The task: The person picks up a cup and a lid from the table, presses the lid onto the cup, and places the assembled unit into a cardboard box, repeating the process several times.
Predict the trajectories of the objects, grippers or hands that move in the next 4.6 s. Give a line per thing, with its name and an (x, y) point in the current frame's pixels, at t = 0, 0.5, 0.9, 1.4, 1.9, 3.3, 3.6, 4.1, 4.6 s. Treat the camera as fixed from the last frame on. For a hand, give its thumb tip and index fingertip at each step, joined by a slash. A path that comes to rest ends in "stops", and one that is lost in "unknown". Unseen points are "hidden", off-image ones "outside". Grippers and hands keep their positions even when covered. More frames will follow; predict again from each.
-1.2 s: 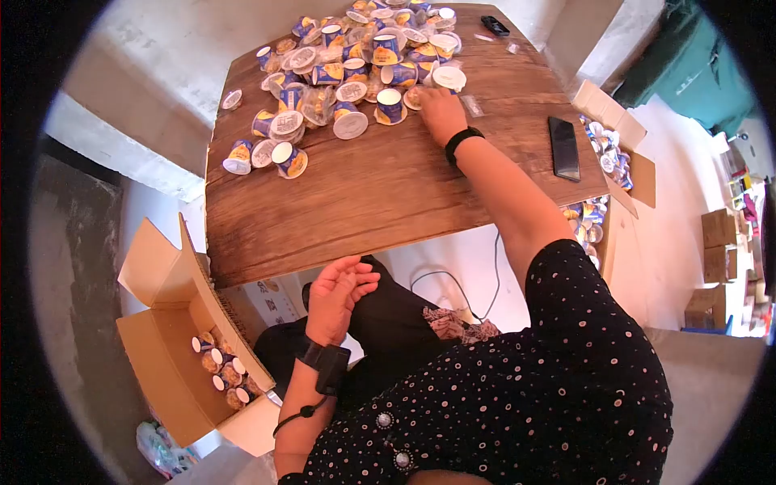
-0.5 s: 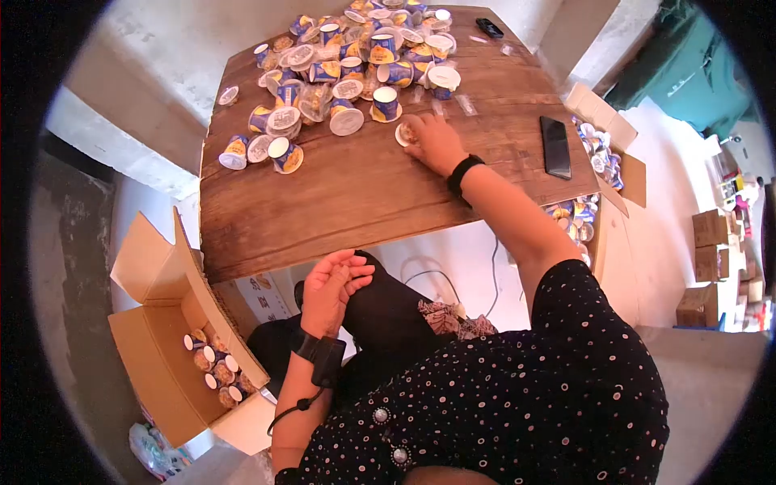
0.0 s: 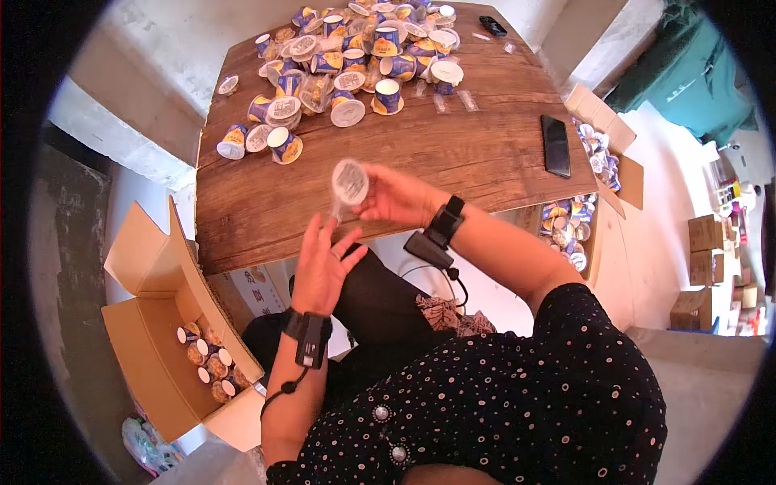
clear plastic lid with snack filling: (350, 183) (376, 171) (324, 220) (299, 237) (323, 241) (325, 238) (323, 240) (321, 242) (316, 242)
blue and yellow sealed cup: (388, 97) (388, 97) (388, 97) (388, 97) (388, 97) (392, 108) (373, 162) (351, 190) (330, 205)
small spoon in clear wrapper: (336, 212) (327, 221) (328, 224) (330, 227) (332, 230) hidden hidden hidden hidden
left hand: (323, 228)/(330, 215) (289, 246)/(286, 240) (311, 217)/(320, 204) (296, 241)/(294, 225) (312, 242)/(310, 219) (323, 239)/(320, 222) (320, 241)/(316, 223) (319, 243)/(314, 225) (307, 238)/(310, 219)
right hand: (363, 164)/(344, 179) (393, 160)/(372, 169) (339, 196)/(321, 214) (344, 216)/(334, 210) (325, 232)/(322, 222) (390, 102)/(400, 87) (384, 146)/(361, 153) (345, 172)/(352, 190) (347, 228)/(322, 219)

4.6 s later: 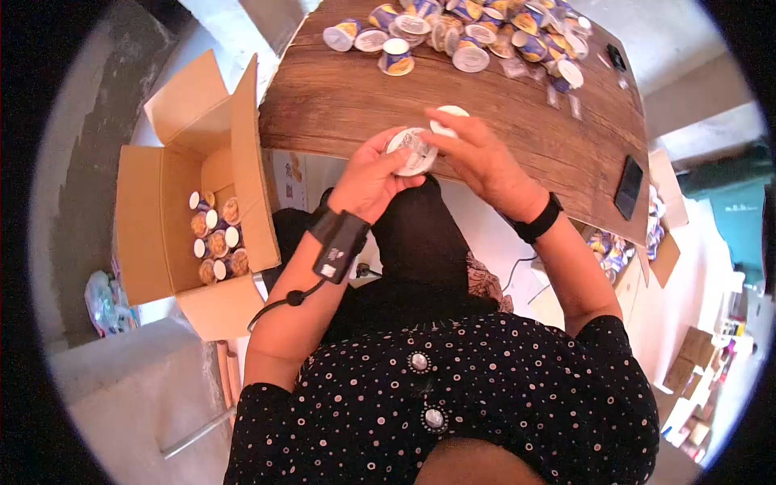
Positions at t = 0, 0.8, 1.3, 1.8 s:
clear plastic lid with snack filling: (412, 152) (457, 120) stops
left hand: (404, 144)/(412, 129) (440, 109)/(445, 113) (433, 107)/(434, 110) (434, 114)/(442, 102)
right hand: (452, 152)/(436, 131) (477, 109)/(469, 116) (473, 110)/(470, 113) (472, 111)/(464, 104)

